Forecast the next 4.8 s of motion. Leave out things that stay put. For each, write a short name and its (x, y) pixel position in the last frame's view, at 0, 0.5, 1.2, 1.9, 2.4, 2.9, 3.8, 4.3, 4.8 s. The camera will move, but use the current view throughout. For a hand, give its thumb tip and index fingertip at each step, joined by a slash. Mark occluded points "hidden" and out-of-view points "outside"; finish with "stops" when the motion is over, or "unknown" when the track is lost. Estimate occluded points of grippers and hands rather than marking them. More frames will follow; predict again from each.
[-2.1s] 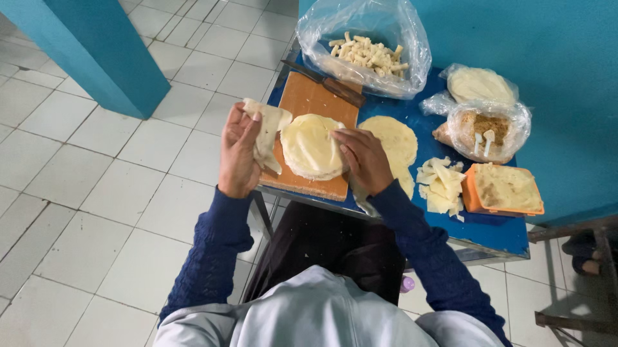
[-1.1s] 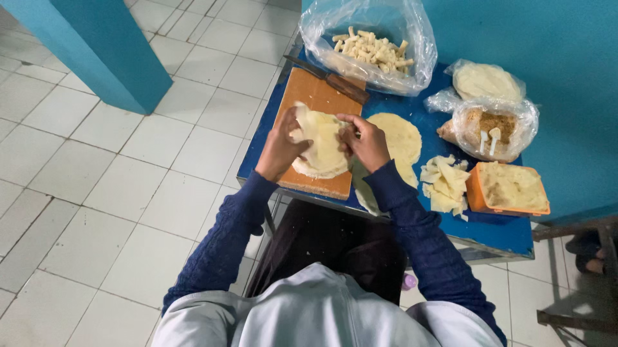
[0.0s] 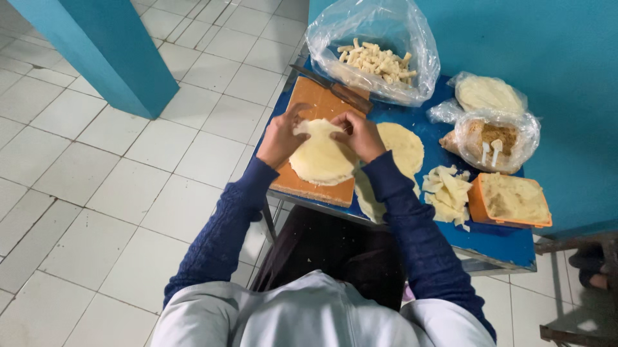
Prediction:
thin round pastry wrapper: (372, 193) (372, 193) (384, 187) (385, 195) (384, 206) (384, 211) (388, 216) (396, 221) (393, 217)
left hand: (314, 135)/(312, 98) (327, 157)/(327, 137) (350, 214)/(350, 208) (365, 208)/(369, 206) (368, 212)/(371, 216) (377, 217)/(375, 215) (380, 203)/(365, 210) (382, 214)/(375, 216) (391, 201)/(385, 193)
right hand: (324, 132)/(330, 119) (343, 130)/(341, 115) (374, 206)/(378, 201) (386, 222)/(390, 219) (380, 217)/(386, 212) (388, 216)/(386, 215) (405, 219)/(403, 219) (399, 205)/(404, 201) (404, 207)/(411, 207)

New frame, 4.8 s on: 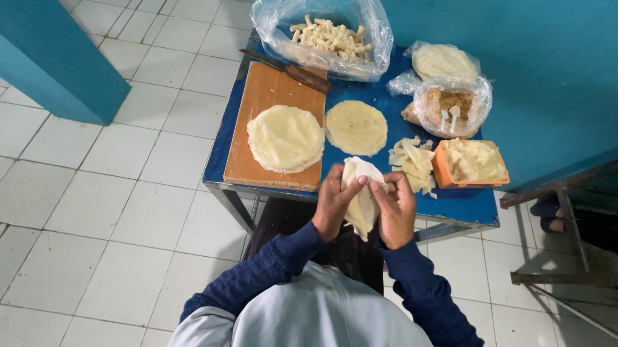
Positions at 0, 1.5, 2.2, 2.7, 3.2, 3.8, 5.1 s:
thin round pastry wrapper: (362, 195) (262, 180) (200, 187) (299, 177) (353, 179) (355, 177) (234, 168)
thin round pastry wrapper: hidden (347, 192) (290, 134) stops
left hand: (361, 179)/(355, 172) (217, 163)/(237, 151) (168, 173)/(170, 166) (280, 186)/(293, 175) (350, 172)/(346, 161) (341, 169)/(339, 163) (216, 149)/(218, 148)
right hand: (375, 183)/(381, 182) (382, 185)/(365, 174) (289, 158)/(277, 140) (290, 203)/(302, 160) (379, 183)/(356, 172) (382, 173)/(363, 162) (389, 133)/(377, 123)

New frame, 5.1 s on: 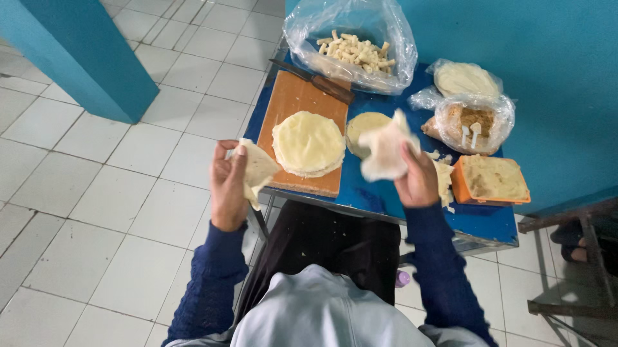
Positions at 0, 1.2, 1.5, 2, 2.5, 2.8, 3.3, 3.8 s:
thin round pastry wrapper: (256, 170) (315, 140) (313, 144) (308, 145) stops
small stack of round pastry wrappers: (365, 132) (365, 132) (365, 132) (366, 135) (384, 131) (409, 180) (383, 167) (381, 177)
left hand: (241, 150)/(242, 149) (288, 120)/(291, 120) (306, 104)/(303, 103) (345, 149)/(345, 117) (368, 187)/(361, 170) (372, 176)/(373, 159) (377, 196)/(376, 194) (377, 194)/(369, 185)
right hand: (408, 146)/(396, 135) (336, 135)/(336, 137) (326, 127)/(331, 124) (367, 104)/(364, 99) (386, 118)/(394, 109) (410, 159)/(406, 148) (383, 177)/(387, 173) (385, 195)/(380, 196)

